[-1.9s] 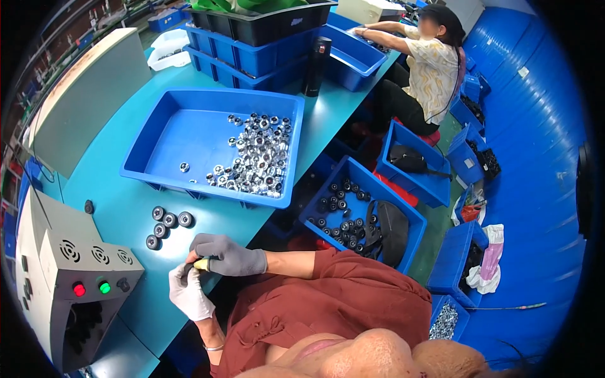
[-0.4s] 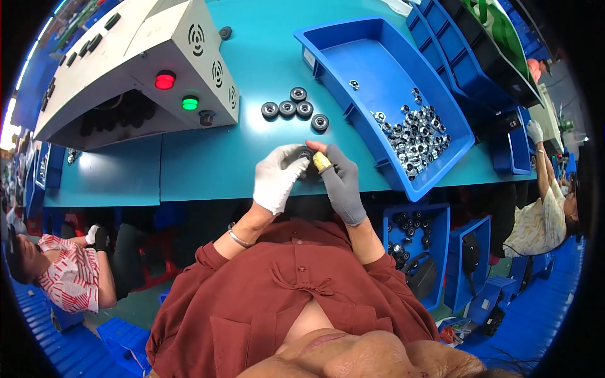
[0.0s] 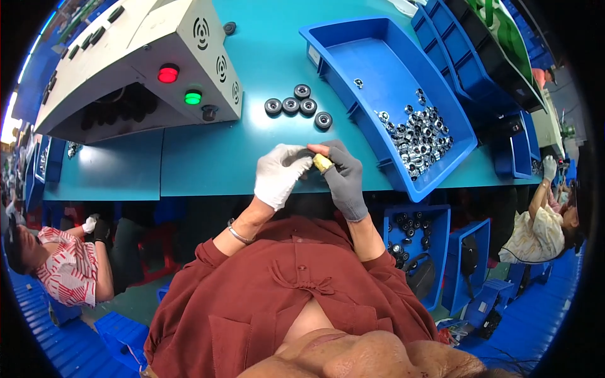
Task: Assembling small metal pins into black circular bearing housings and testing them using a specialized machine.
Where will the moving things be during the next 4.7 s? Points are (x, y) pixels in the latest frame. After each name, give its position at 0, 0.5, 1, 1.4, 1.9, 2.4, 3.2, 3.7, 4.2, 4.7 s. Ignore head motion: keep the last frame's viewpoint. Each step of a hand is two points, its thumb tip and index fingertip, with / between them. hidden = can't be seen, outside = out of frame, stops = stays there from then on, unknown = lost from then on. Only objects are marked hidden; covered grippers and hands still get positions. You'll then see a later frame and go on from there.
black wheel with chrome hub: (305, 157) (311, 156) (314, 162) (314, 167) (312, 167) (312, 163) (315, 157) (319, 159) (315, 161) (314, 163)
left hand: (308, 160)/(306, 150) (305, 155)/(311, 149) (315, 161)/(319, 157) (302, 158)/(317, 158) (298, 153)/(316, 157) (300, 153)/(317, 151) (312, 154)/(313, 155) (314, 157)/(315, 146) (312, 163)/(311, 148) (312, 167)/(312, 153)
right hand: (320, 161)/(311, 147) (316, 169)/(309, 143) (314, 174)/(311, 151) (317, 177)/(314, 154) (315, 177)/(312, 155) (318, 175)/(312, 150) (329, 167)/(318, 153) (332, 162)/(324, 147) (329, 157)/(316, 153) (325, 158)/(316, 158)

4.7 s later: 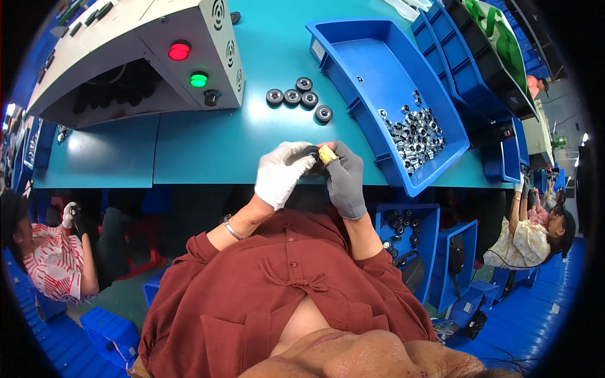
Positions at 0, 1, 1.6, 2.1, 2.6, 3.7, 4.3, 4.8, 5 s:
black wheel with chrome hub: (313, 155) (314, 157) (303, 131) (295, 103) (289, 97) stops
black rubber ring housing: hidden hidden hidden hidden hidden hidden hidden (134, 107) (203, 145)
left hand: (311, 159)/(310, 146) (321, 162)/(317, 151) (308, 132)/(308, 122) (298, 108)/(291, 97) (179, 120)/(172, 111) (143, 76)/(138, 71) (138, 73)/(134, 69) (140, 107)/(137, 102) (201, 147)/(203, 139)
right hand: (324, 151)/(315, 150) (318, 168)/(314, 144) (407, 136)/(403, 120) (390, 128)/(385, 116) (392, 116)/(387, 105) (413, 144)/(407, 133) (424, 131)/(421, 111) (421, 130)/(419, 115) (424, 133)/(416, 109)

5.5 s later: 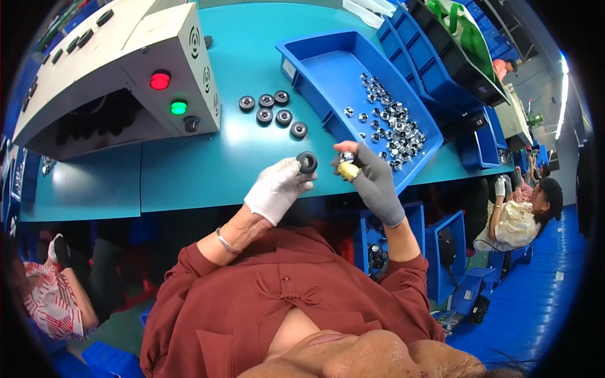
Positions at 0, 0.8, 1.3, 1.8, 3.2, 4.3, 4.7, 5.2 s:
black rubber ring housing: (306, 163) (302, 163) (298, 166) (300, 170) (309, 166) (295, 159) (286, 168) (303, 170)
chrome metal hub: (347, 157) (328, 162) (314, 171) (315, 170) (310, 169) (295, 162) (286, 169) (303, 171)
left hand: (295, 163)/(308, 159) (290, 160)/(305, 157) (305, 178)/(285, 146) (295, 172)/(295, 157) (309, 173)/(306, 162) (293, 160)/(292, 152) (282, 165)/(280, 157) (296, 169)/(298, 166)
right hand: (345, 168)/(337, 148) (325, 170)/(327, 157) (315, 179)/(312, 165) (315, 177)/(313, 166) (315, 182)/(313, 159) (310, 173)/(310, 152) (303, 174)/(301, 161) (311, 182)/(307, 158)

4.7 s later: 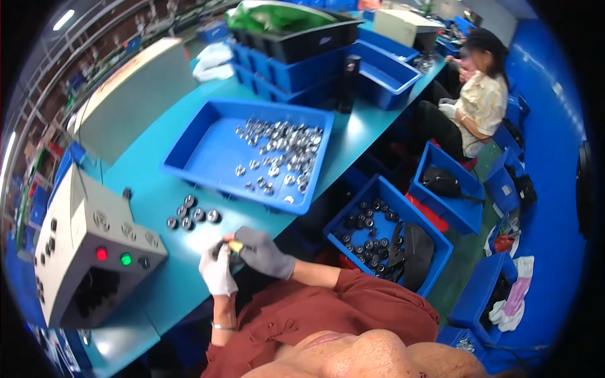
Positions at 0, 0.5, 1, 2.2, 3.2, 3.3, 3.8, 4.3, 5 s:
left hand: (224, 245)/(221, 240) (230, 244)/(235, 239) (235, 248)/(232, 241) (230, 241)/(233, 238) (213, 252)/(230, 240) (216, 252)/(232, 242) (226, 249)/(227, 245) stops
right hand: (236, 244)/(226, 236) (244, 246)/(231, 230) (245, 241)/(227, 234) (231, 254)/(217, 244) (233, 260)/(218, 245) (232, 261)/(218, 246) (241, 249)/(227, 239) (240, 246)/(225, 241) (237, 249)/(228, 244)

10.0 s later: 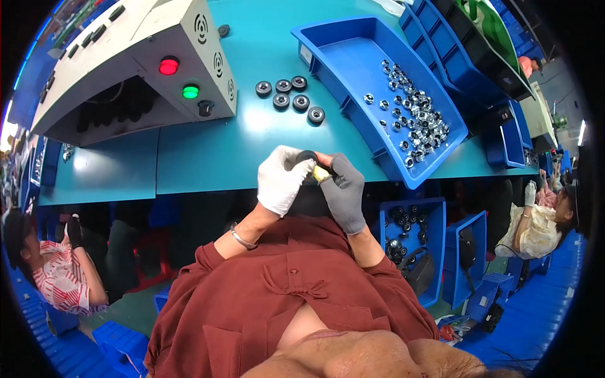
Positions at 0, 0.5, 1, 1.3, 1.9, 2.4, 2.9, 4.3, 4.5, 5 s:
chrome metal hub: (308, 163) (306, 162) (312, 164) (306, 164) (302, 162) (306, 164) (308, 165) (296, 156) (297, 160) (302, 161)
left hand: (309, 163)/(305, 157) (293, 155)/(299, 161) (310, 164)/(314, 164) (305, 171)/(300, 158) (298, 161)/(303, 152) (291, 157)/(304, 157) (290, 158)/(303, 158) (279, 157)/(300, 149) (282, 159)/(301, 148) (297, 164)/(298, 154)
right hand: (322, 176)/(315, 156) (324, 169)/(313, 151) (321, 160)/(314, 153) (316, 162)/(311, 156) (308, 173)/(305, 150) (311, 175)/(307, 154) (313, 177)/(312, 157) (302, 172)/(308, 148) (304, 176)/(307, 162) (314, 168)/(309, 152)

